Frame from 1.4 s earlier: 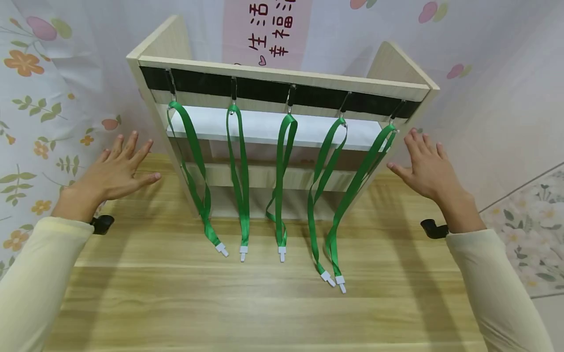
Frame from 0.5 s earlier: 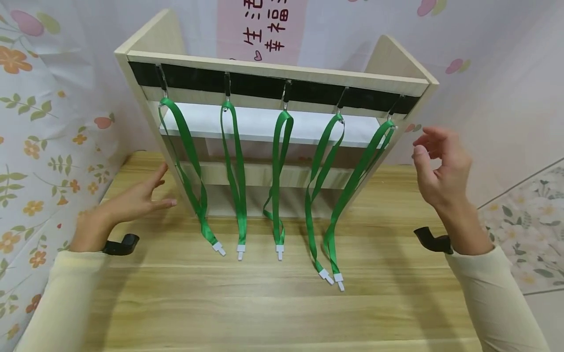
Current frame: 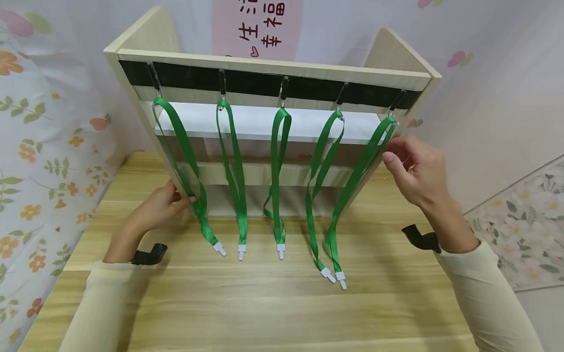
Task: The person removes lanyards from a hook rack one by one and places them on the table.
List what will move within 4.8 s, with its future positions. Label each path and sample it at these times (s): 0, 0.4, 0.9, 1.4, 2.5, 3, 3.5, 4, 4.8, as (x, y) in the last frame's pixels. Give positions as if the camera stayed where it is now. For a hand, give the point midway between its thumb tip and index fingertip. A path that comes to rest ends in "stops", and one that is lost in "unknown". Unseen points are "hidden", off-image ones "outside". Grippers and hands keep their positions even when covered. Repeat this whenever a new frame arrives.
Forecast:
green lanyard with white clip: (351, 187) (350, 185) (363, 185) (389, 166) (449, 152) (411, 176) (393, 189) (379, 194) (379, 194)
right hand: (389, 150) (370, 151) (393, 133) (434, 114) (503, 104) (449, 153) (413, 193) (416, 188) (387, 165)

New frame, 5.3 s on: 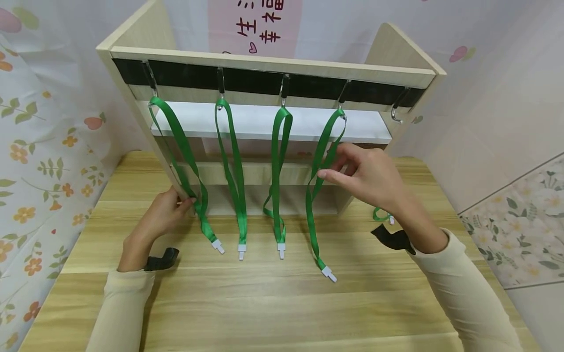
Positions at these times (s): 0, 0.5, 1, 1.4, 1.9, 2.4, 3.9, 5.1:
green lanyard with white clip: (315, 187) (313, 185) (357, 154) (418, 136) (436, 164) (414, 214) (352, 247) (352, 247)
right hand: (332, 168) (323, 158) (372, 138) (444, 116) (464, 142) (439, 195) (365, 204) (272, 145)

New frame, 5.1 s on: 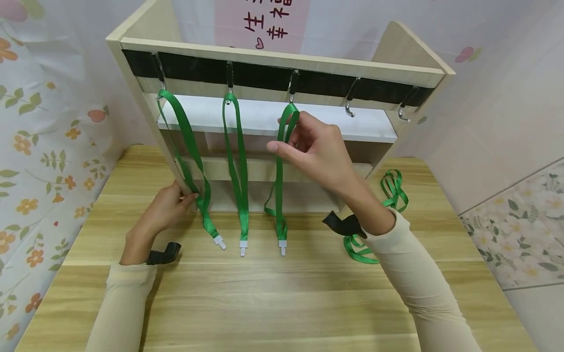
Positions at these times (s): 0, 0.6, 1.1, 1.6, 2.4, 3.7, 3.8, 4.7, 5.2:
green lanyard with white clip: (280, 178) (299, 163) (333, 167) (318, 214) (307, 239) (295, 246) stops
green lanyard with white clip: (239, 172) (239, 172) (239, 172) (239, 172) (239, 172) (239, 172) (239, 172) (228, 172) (244, 199)
right hand: (279, 142) (317, 116) (361, 118) (338, 191) (319, 219) (261, 147) (251, 136) (229, 115) (245, 174)

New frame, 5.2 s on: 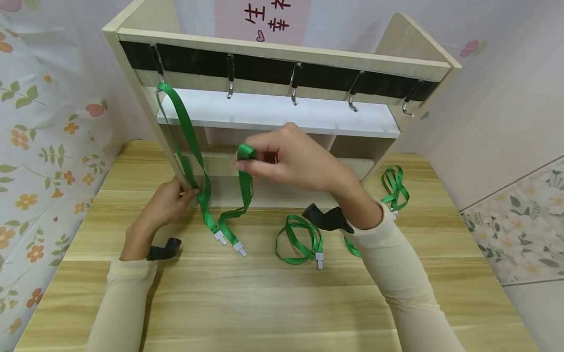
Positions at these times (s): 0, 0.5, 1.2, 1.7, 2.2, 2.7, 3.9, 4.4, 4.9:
green lanyard with white clip: (245, 196) (244, 226) (247, 242) stops
green lanyard with white clip: (193, 160) (193, 160) (193, 160) (193, 160) (190, 166) (187, 169) (147, 150) (170, 181) (189, 218)
left hand: (197, 187) (197, 187) (197, 187) (197, 185) (198, 186) (197, 185) (193, 199) (198, 190) (198, 196)
right hand: (246, 170) (249, 218) (249, 212) (218, 174) (168, 118) (165, 131) (116, 106) (149, 154) (186, 213)

